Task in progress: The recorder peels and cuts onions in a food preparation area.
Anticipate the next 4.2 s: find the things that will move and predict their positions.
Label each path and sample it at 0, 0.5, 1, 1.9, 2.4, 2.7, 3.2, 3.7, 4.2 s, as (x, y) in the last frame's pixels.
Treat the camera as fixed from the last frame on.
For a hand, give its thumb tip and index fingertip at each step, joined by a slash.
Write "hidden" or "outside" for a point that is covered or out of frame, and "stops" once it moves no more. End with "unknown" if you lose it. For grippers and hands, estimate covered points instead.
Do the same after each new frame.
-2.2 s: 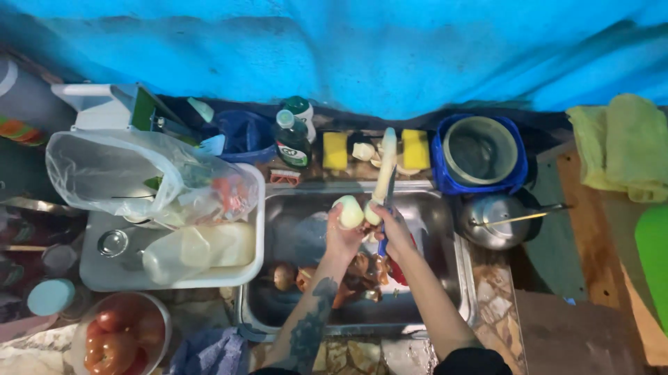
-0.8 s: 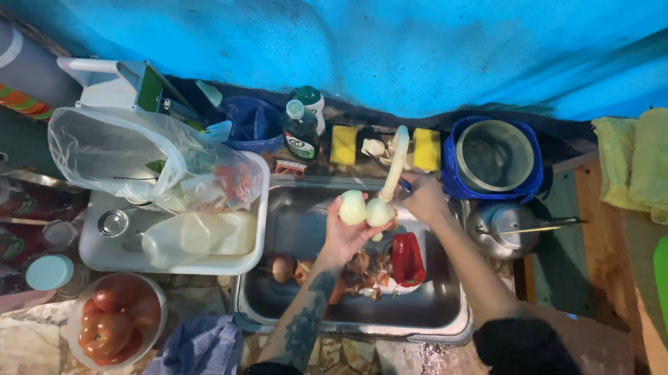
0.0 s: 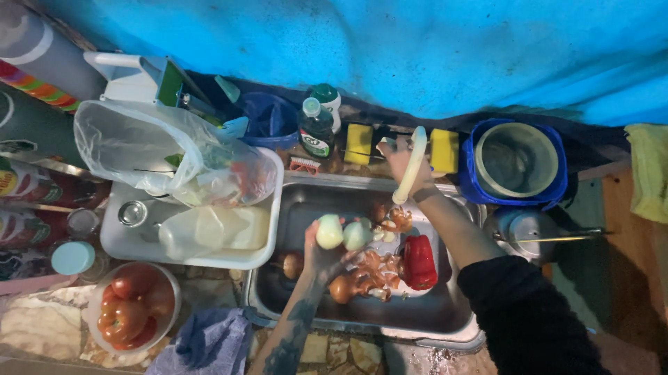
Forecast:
blue-handled knife: (432, 259) (439, 307) (459, 356) (471, 374) (458, 340) stops
bunch of peeled onions: (342, 233) (324, 255) (334, 267) (372, 293) (383, 292) (390, 289) (394, 272) (394, 263) (406, 266)
left hand: (313, 219)/(341, 221) (298, 243)/(322, 244) (308, 253)/(331, 256) (345, 285)/(365, 279) (354, 287)/(371, 276) (362, 287)/(376, 275) (372, 279)/(382, 259) (375, 274)/(384, 248) (390, 277)/(394, 250)
right hand: (395, 158)/(383, 143) (440, 323)/(445, 307) outside outside/(497, 374) outside outside outside outside outside

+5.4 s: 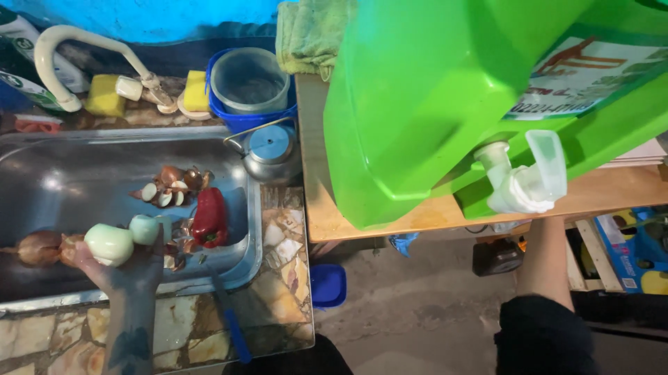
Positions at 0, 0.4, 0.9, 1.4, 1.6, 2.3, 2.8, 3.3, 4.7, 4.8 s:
blue-handled knife: (230, 318) (230, 318) (230, 318) (230, 318) (230, 318) (230, 318) (230, 318) (230, 318) (16, 120) (31, 124)
bunch of peeled onions: (123, 239) (118, 235) (88, 233) outside outside outside outside outside stops
brown glass bowl: hidden hidden (527, 249) (289, 313) (108, 315) outside outside outside outside outside
large round onion: hidden hidden hidden hidden hidden (73, 265) (73, 265) (73, 265) (92, 219) (78, 214)
white curved faucet: (54, 40) (54, 40) (54, 40) (54, 40) (54, 40) (54, 40) (54, 40) (54, 40) (25, 48) (33, 49)
left hand: (76, 247)/(108, 225) (66, 243)/(102, 215) (35, 244)/(74, 222) outside outside outside outside outside (90, 235)/(78, 208) (76, 227)/(67, 205)
right hand: (597, 161)/(589, 147) (563, 193)/(562, 191) (555, 279)/(559, 270) (358, 322)/(368, 312) (226, 307)/(236, 296) (72, 322)/(85, 304) (35, 326)/(52, 311) (10, 343)/(36, 312) (7, 132)/(10, 112) (27, 136)/(24, 112)

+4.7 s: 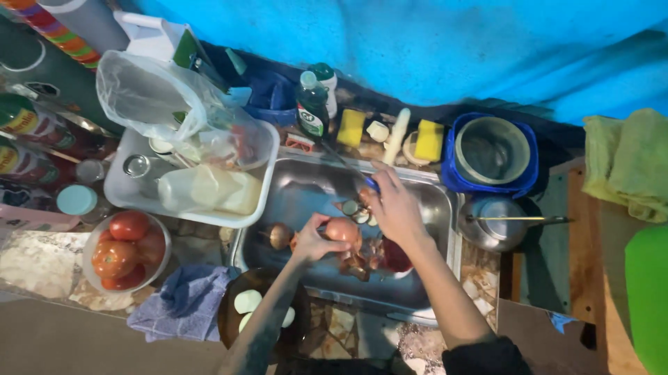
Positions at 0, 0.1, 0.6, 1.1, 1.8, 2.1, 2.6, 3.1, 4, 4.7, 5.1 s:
blue-handled knife: (360, 175) (370, 181) (364, 226) (366, 228) (359, 240) (362, 239) (356, 253) (357, 246) (370, 230) (367, 217) (366, 220)
large round onion: (341, 232) (335, 227) (344, 245) (350, 246) (349, 248) (351, 245) (352, 256) (356, 248) (336, 236) (342, 229) (350, 233)
white curved faucet: (399, 133) (405, 136) (414, 135) stops
left hand: (347, 249)/(333, 221) (341, 242)/(327, 218) (346, 268)/(340, 214) (357, 273)/(348, 225) (356, 275)/(347, 226) (361, 271)/(349, 224) (348, 287)/(368, 245) (371, 260)/(348, 227) (353, 253)/(331, 223) (332, 228)/(349, 226) (337, 236)/(350, 233)
right hand: (371, 193)/(374, 178) (383, 199)/(385, 181) (374, 249)/(371, 249) (344, 272)/(377, 257) (344, 270)/(376, 261) (346, 264)/(377, 257) (355, 280)/(379, 268) (354, 265)/(381, 266) (368, 244)/(382, 249) (344, 249)/(359, 231) (344, 251)/(366, 237)

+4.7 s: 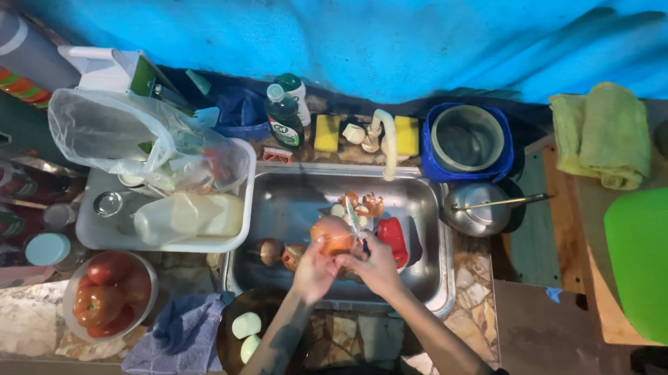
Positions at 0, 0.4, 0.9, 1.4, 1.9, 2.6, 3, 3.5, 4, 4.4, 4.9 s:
blue-handled knife: (355, 222) (355, 226) (357, 226) (359, 230) (359, 238) (357, 243) (367, 263) (364, 251) (363, 257) (359, 249) (361, 260)
large round onion: (332, 236) (340, 241) (339, 252) (345, 254) (345, 257) (349, 256) (353, 270) (358, 259) (359, 262) (357, 253) (356, 261)
left hand: (321, 239)/(338, 234) (327, 246)/(340, 241) (343, 275)/(334, 229) (344, 280)/(341, 230) (339, 279)/(344, 234) (344, 281)/(347, 229) (342, 306)/(362, 236) (370, 285)/(359, 236) (370, 288)/(370, 241) (380, 266)/(355, 231) (368, 292)/(369, 240)
right hand: (337, 259)/(349, 237) (337, 261)/(356, 242) (344, 275)/(359, 249) (347, 283)/(365, 250) (348, 285)/(370, 258) (349, 285)/(365, 260) (362, 298)/(371, 260) (355, 284)/(374, 258) (361, 285)/(384, 266) (352, 275)/(382, 268) (363, 276)/(378, 275)

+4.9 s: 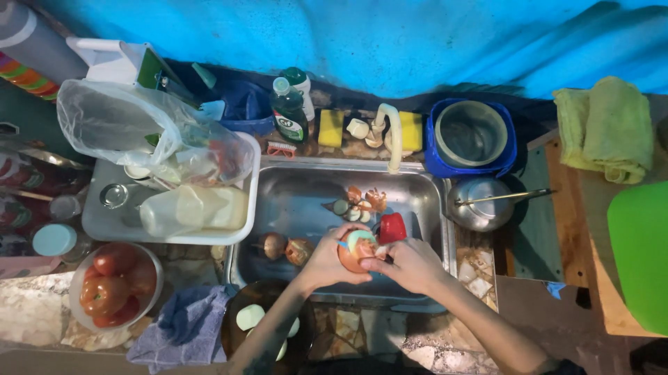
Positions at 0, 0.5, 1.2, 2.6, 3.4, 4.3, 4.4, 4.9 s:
blue-handled knife: (362, 251) (376, 242) (361, 216) (356, 236) (367, 208) (365, 208) stops
large round onion: (357, 251) (333, 236) (325, 228) (338, 229) (345, 235) (347, 238) stops
left hand: (369, 281)/(370, 231) (357, 256)/(329, 221) (330, 237)/(321, 217) (343, 239)/(342, 217) (343, 241)/(349, 219) (342, 239)/(354, 227) stops
right hand: (364, 266)/(378, 266) (362, 244)/(375, 254) (363, 235)/(368, 215) (369, 263)/(373, 244) (362, 239)/(362, 229) (364, 234)/(364, 227) (364, 235)/(362, 224) (365, 238)/(369, 228)

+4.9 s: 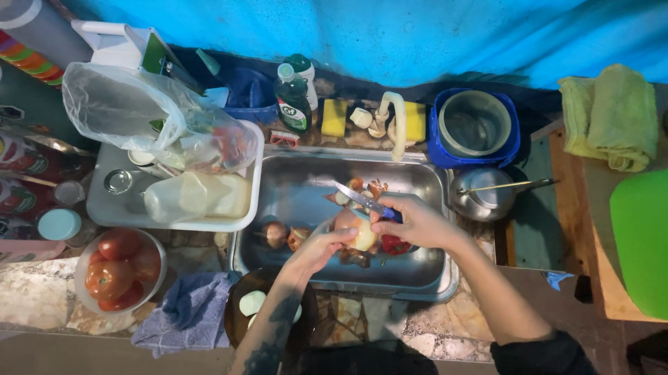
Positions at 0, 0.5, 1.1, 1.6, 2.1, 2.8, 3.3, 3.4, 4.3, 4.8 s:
blue-handled knife: (368, 202) (366, 208) (372, 203) (399, 214) (396, 209) (432, 188) (447, 180) (429, 191) (369, 209) (360, 216)
large round onion: (356, 230) (353, 229) (348, 229) (347, 231) (346, 227) (345, 234) (346, 250) (345, 249) (338, 224) (340, 220)
strip of onion skin: hidden hidden hidden (377, 226) (375, 228) (389, 221) (406, 206) (396, 209) hidden hidden
left hand: (353, 230)/(362, 216) (348, 225)/(362, 219) (347, 232)/(346, 206) (344, 234)/(351, 218) (354, 225)/(335, 213) (340, 228)/(338, 215) (351, 269)/(336, 205) (349, 268)/(333, 203) (320, 213)/(348, 218) (321, 206)/(350, 215)
right hand: (372, 229)/(376, 220) (376, 234)/(380, 229) (361, 228)/(365, 218) (388, 217)/(383, 211) (386, 226)/(381, 218) (416, 208)/(418, 207) (434, 192)/(448, 187) (411, 197)/(427, 188) (356, 231)/(357, 220) (354, 235)/(357, 230)

